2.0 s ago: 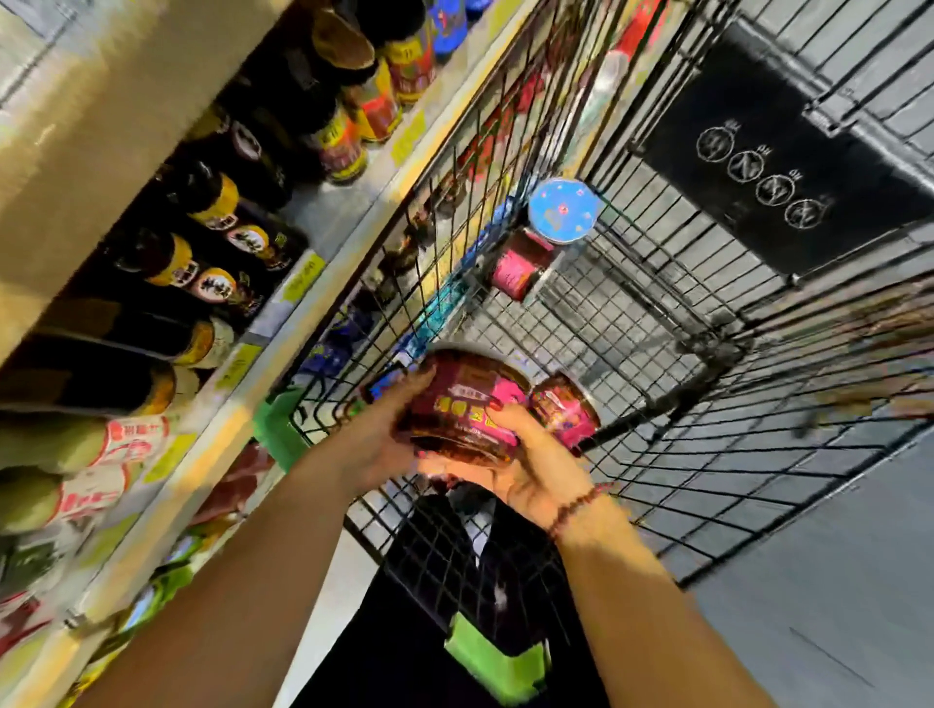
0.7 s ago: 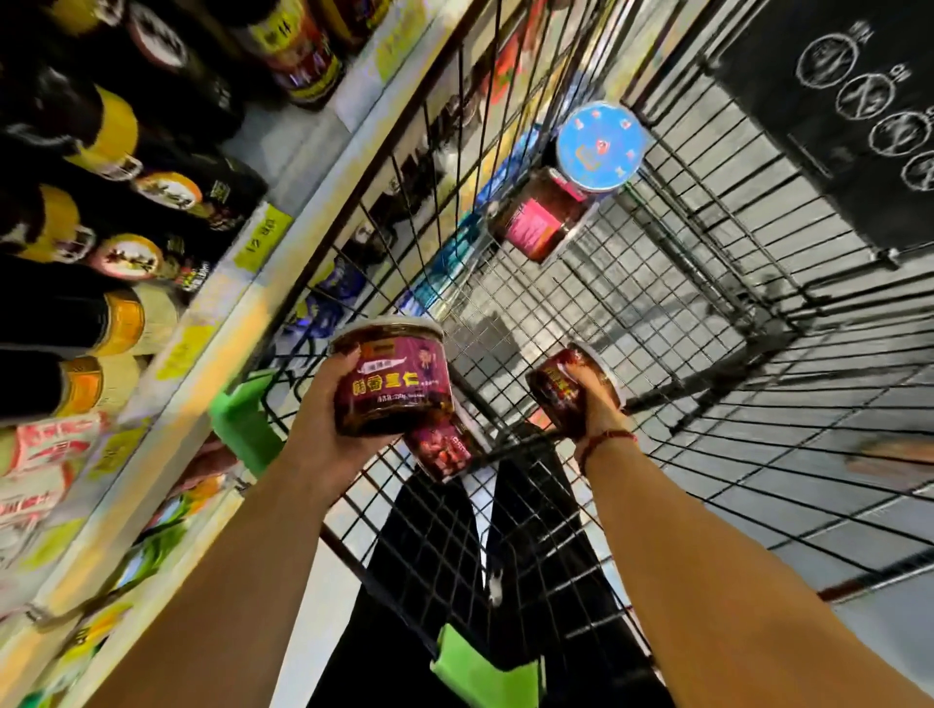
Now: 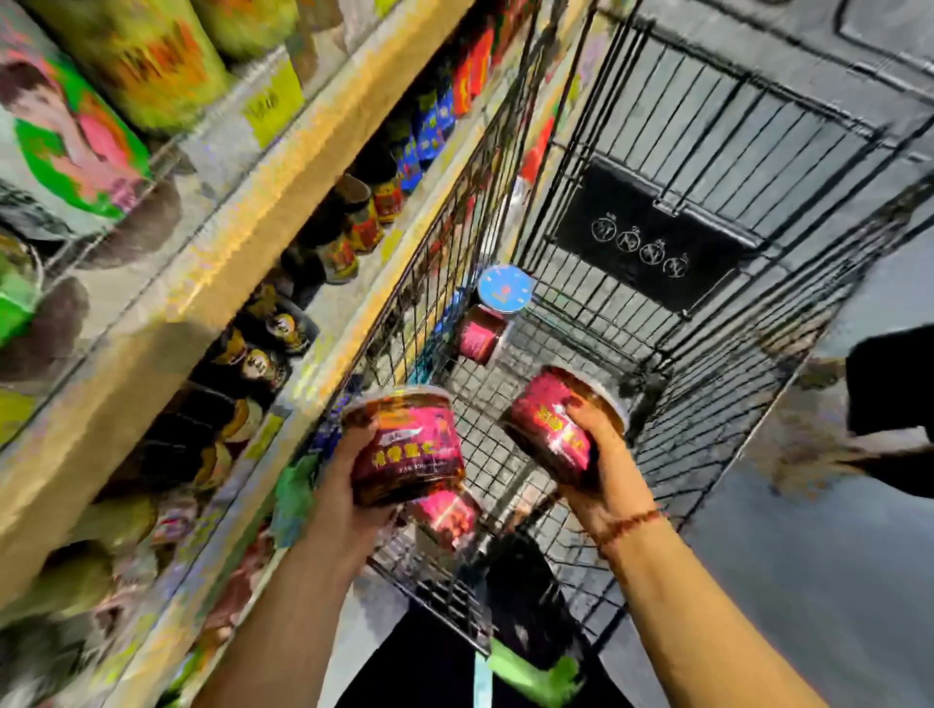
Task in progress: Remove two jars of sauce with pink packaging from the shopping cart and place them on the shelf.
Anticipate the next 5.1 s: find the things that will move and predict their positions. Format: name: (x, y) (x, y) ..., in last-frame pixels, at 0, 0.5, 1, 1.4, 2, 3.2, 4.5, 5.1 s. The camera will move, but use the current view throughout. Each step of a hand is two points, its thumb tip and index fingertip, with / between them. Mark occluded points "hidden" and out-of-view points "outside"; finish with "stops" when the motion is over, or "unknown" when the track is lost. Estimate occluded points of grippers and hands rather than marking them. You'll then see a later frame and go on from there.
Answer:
pink-label sauce jar: (404, 445) (383, 698) hidden hidden hidden hidden hidden hidden
pink-label sauce jar: (562, 423) (604, 514) outside hidden hidden hidden hidden hidden
left hand: (382, 434)/(405, 410) (347, 576)/(387, 554) unknown
right hand: (553, 411)/(541, 399) (604, 508)/(569, 457) unknown

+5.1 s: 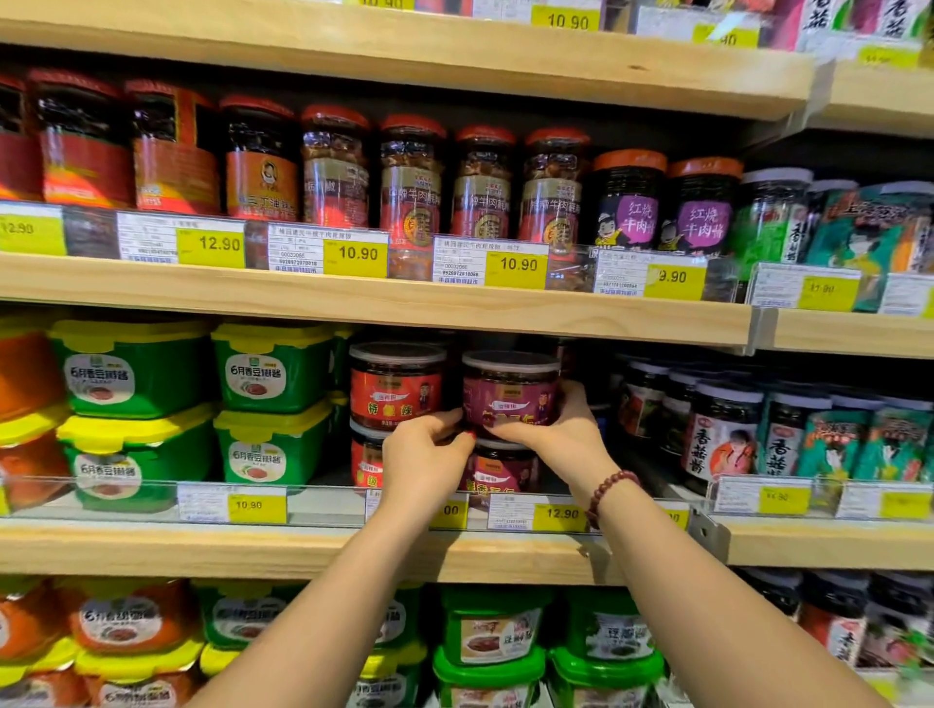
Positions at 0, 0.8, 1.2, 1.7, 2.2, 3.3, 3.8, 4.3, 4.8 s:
left hand: (468, 428)/(456, 406) (473, 432)/(456, 406) (535, 502)/(544, 476) outside outside outside outside outside outside
right hand: (486, 428)/(537, 384) (487, 421)/(525, 391) (611, 522)/(618, 492) outside outside outside outside outside outside

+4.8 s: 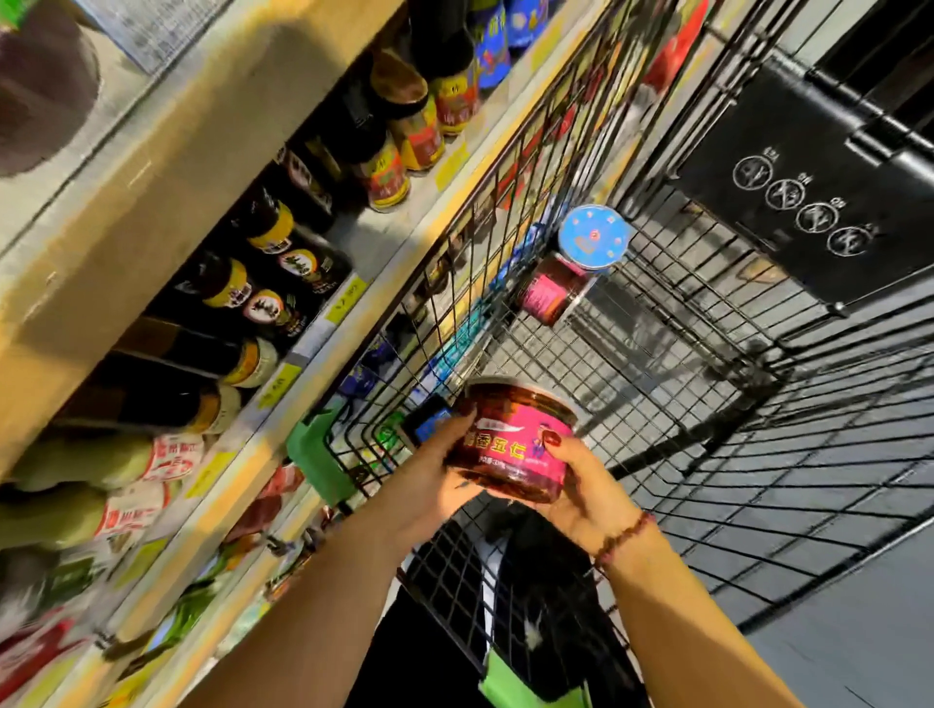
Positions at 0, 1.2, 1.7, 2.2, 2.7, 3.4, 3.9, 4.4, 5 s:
pink-label sauce jar: (512, 439) hidden hidden (445, 412) (259, 495) hidden hidden hidden hidden
pink-label sauce jar: (553, 290) hidden hidden (610, 338) (574, 358) outside hidden hidden hidden

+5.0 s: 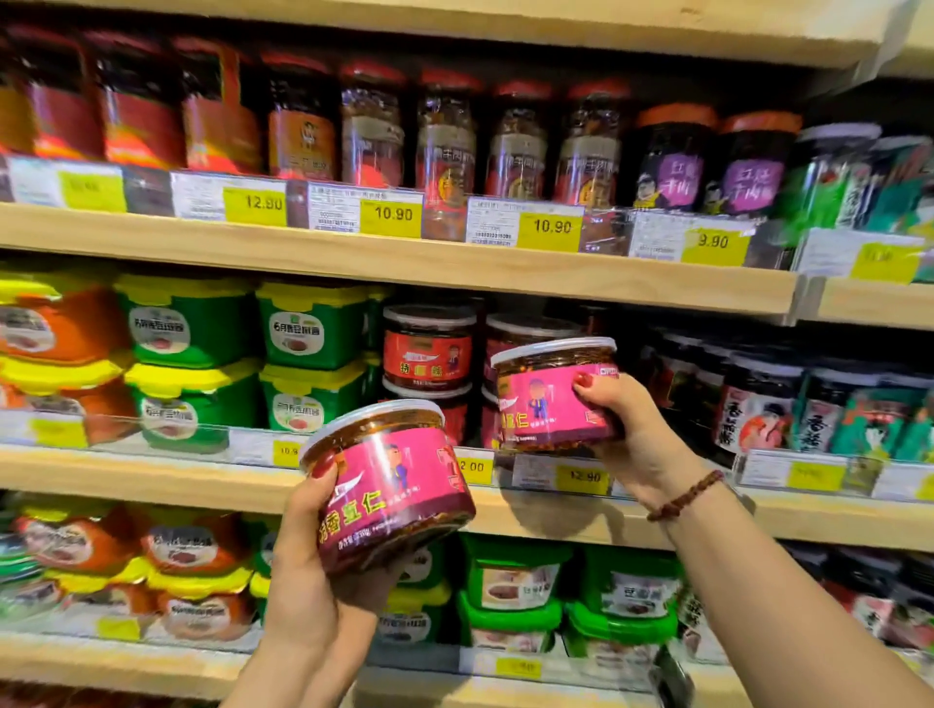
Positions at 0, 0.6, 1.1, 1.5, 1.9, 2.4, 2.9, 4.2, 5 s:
pink-label sauce jar: (388, 485) (365, 479) (367, 484) (368, 498) (386, 501) (378, 504) (389, 502) (487, 371) (515, 364)
pink-label sauce jar: (558, 396) (536, 397) (528, 400) (518, 411) (512, 408) (532, 413) (519, 420) (515, 435) (515, 435)
left hand: (346, 486)/(389, 444) (339, 471)/(367, 435) (341, 482)/(372, 437) (344, 501)/(371, 448) (362, 503)/(401, 460) (358, 510)/(398, 458) (371, 504)/(413, 464) (510, 368)/(493, 351) (522, 365)/(494, 324)
right hand: (577, 391)/(548, 371) (538, 392)/(539, 370) (527, 402)/(525, 382) (529, 412)/(524, 402) (462, 412)/(534, 385) (526, 416)/(538, 383) (540, 435)/(530, 394) (509, 429)/(534, 356) (516, 399)/(561, 346)

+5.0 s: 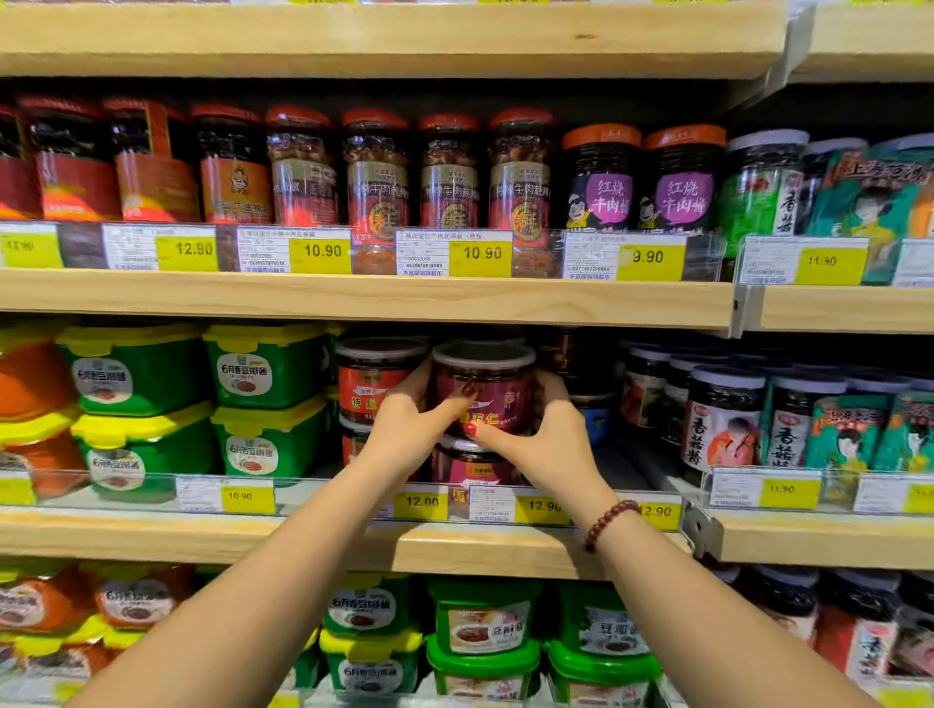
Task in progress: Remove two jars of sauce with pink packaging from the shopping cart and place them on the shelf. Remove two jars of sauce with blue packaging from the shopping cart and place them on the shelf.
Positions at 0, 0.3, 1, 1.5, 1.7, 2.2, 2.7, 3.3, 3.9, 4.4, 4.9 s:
left hand: (472, 391)/(447, 350) (457, 416)/(432, 381) (455, 430)/(434, 401) (653, 678)/(651, 601) outside outside outside outside outside outside outside
right hand: (468, 427)/(517, 369) (475, 431)/(519, 368) (491, 431)/(518, 382) outside/(743, 676) outside outside outside outside outside outside outside

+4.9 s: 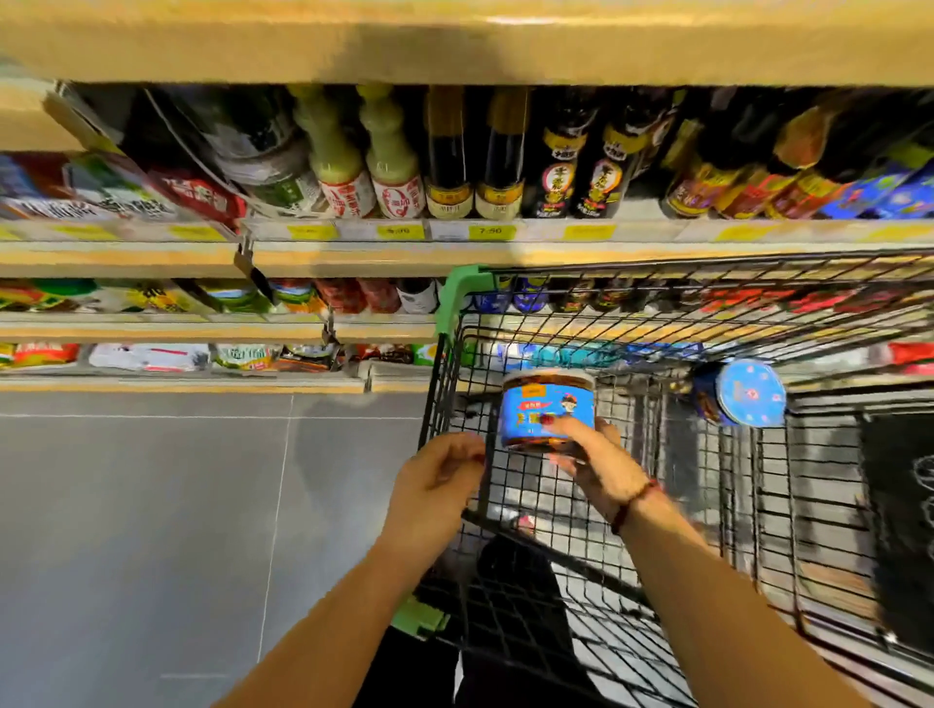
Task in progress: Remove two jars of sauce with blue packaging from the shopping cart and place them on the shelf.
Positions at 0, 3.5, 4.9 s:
blue-label sauce jar: (547, 410) (85, 558) hidden

